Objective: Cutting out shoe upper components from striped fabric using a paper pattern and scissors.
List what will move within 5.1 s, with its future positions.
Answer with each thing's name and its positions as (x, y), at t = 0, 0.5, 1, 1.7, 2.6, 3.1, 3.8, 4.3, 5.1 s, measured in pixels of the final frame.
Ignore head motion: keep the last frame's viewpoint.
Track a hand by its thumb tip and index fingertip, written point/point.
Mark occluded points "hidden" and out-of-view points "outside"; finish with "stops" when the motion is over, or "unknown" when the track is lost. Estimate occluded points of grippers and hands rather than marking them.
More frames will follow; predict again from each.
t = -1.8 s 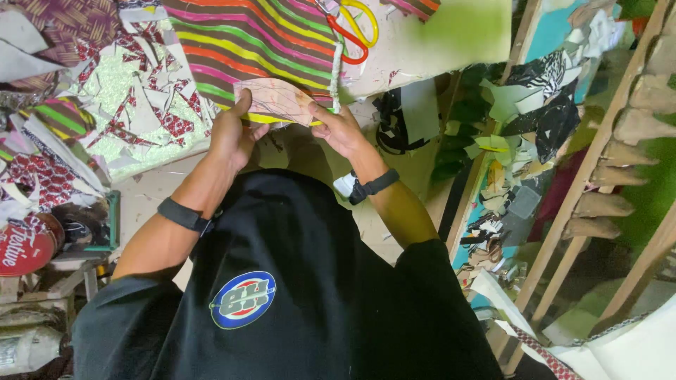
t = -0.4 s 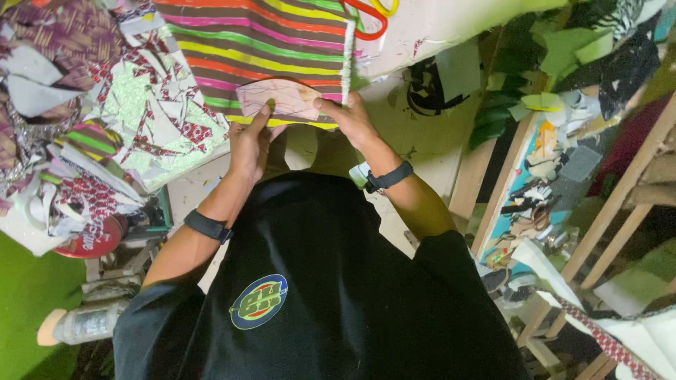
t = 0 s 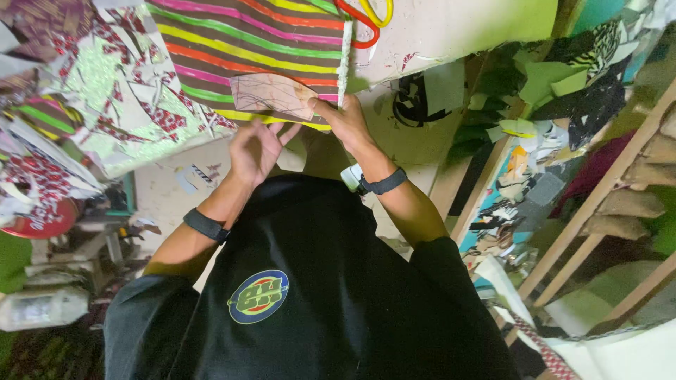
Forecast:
pink paper pattern: (272, 95) (290, 114) (307, 114) (314, 114) (316, 120) stops
large striped fabric sheet: (257, 55) (275, 78) (291, 86) (296, 85) (295, 80) (296, 82) stops
left hand: (257, 121)/(266, 105) (290, 114)/(282, 102) (262, 134)/(284, 106) (280, 122)/(290, 112) (277, 119)/(282, 117) (279, 120)/(283, 116) (273, 119)/(280, 118) (273, 121)/(280, 118) (274, 116)/(282, 113)
right hand: (311, 103)/(308, 95) (326, 113)/(323, 102) (339, 113)/(339, 91) (345, 105)/(342, 92) (343, 109)/(339, 95) (339, 113)/(340, 94) (343, 115)/(340, 101) (344, 117)/(340, 104) (346, 111)/(339, 104)

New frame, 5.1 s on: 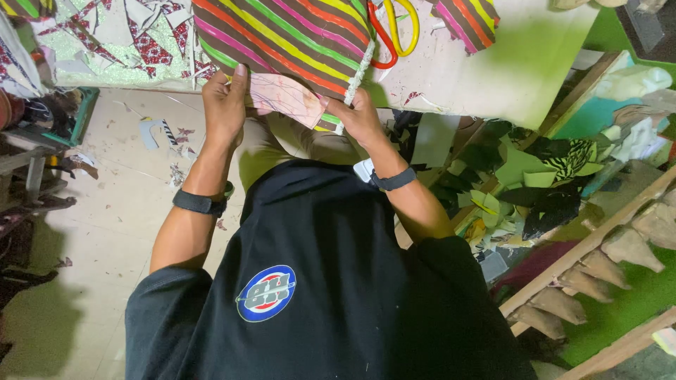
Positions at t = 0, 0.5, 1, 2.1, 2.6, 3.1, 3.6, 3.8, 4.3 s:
red and yellow handled scissors: (388, 17) (388, 17) (388, 17) (388, 17) (388, 17) (388, 17) (388, 17) (388, 17) (395, 2)
left hand: (240, 67)/(252, 69) (243, 70)/(253, 72) (262, 91)/(259, 72) (262, 89)/(269, 89) (264, 84)/(271, 78) (273, 98)/(277, 91) (274, 97)/(276, 90) (276, 95)/(277, 87) (281, 93)/(279, 83)
right hand: (323, 100)/(319, 90) (316, 110)/(314, 91) (321, 106)/(322, 87) (325, 110)/(325, 93) (325, 108)/(326, 93) (319, 109)/(319, 95) (320, 107)/(318, 98) (338, 103)/(335, 117) (386, 36)/(400, 10)

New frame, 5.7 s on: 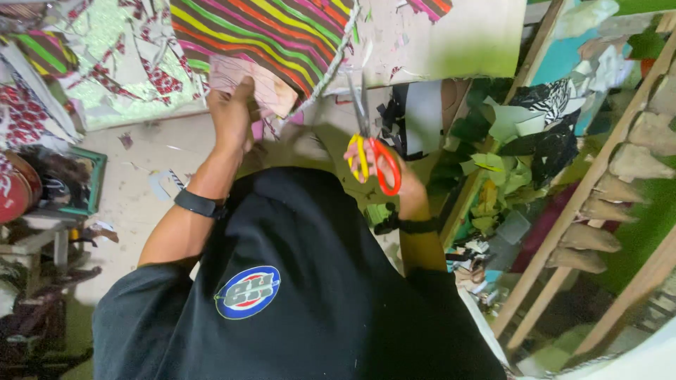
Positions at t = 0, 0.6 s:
pink paper pattern: (254, 84) (250, 69)
large striped fabric sheet: (262, 44) (234, 40)
red and yellow handled scissors: (367, 142) (297, 173)
left hand: (249, 79)/(250, 80) (244, 66)/(229, 51)
right hand: (373, 145)/(352, 146) (330, 185)/(272, 182)

